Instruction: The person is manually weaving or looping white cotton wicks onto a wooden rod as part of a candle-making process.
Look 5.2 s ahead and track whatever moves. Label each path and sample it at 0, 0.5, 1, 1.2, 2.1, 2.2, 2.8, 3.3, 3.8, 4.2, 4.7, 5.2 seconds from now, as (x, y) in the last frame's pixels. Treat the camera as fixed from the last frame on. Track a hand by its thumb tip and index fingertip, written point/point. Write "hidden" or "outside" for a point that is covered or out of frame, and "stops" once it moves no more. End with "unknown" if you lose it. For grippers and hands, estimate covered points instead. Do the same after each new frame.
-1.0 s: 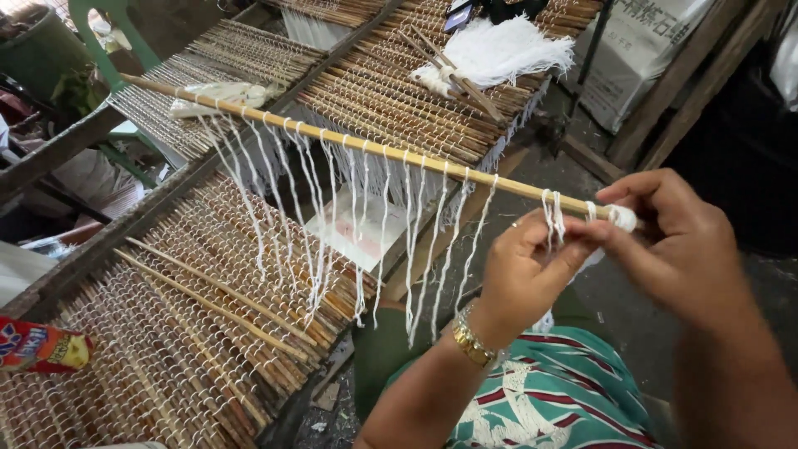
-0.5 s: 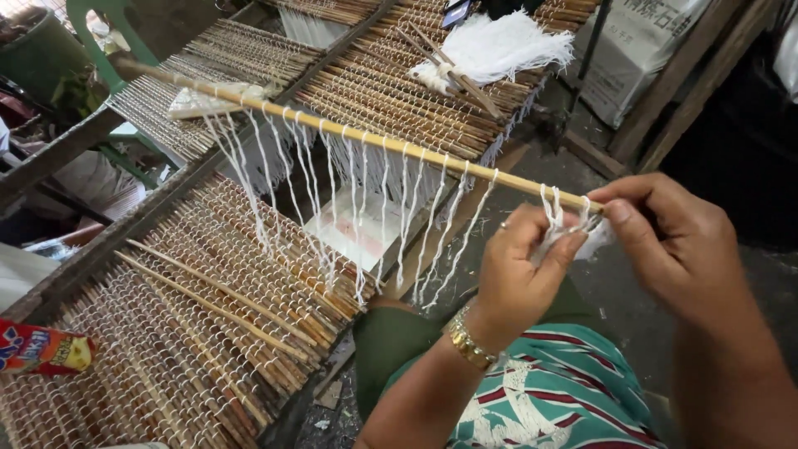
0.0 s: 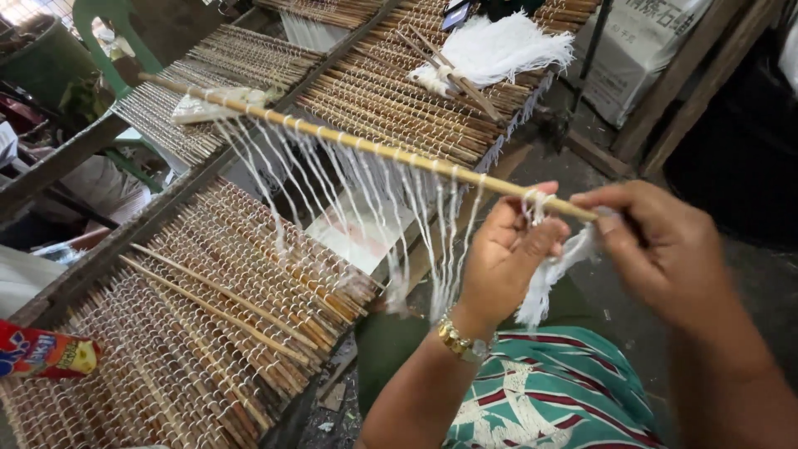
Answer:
wooden rod with hanging white wicks: (370, 146) (245, 186) (262, 175) (293, 176) (312, 166) (307, 168) (292, 179) (336, 77) outside (386, 76) (392, 70) (368, 142)
small bundle of white cotton wicks: (555, 268) (693, 236) (588, 315) (566, 316) stops
left hand: (556, 229)/(557, 192) (379, 192)/(403, 192) (421, 197)/(442, 191) (468, 201)/(483, 194) (506, 210)/(518, 196) (491, 202)/(523, 202) (465, 217)/(469, 237) (442, 260)/(448, 281) (448, 305)/(457, 315) (459, 308)/(465, 315) (459, 308)/(464, 315) (483, 328)/(489, 331)
right hand: (602, 218)/(581, 205) outside (495, 332)/(502, 331) (566, 212)/(559, 203) (559, 193)/(559, 183) (567, 193)/(551, 184) (550, 212)/(530, 195) (549, 92)/(523, 73) outside (479, 107)/(478, 96) (469, 102)/(477, 95) (450, 185)/(440, 178)

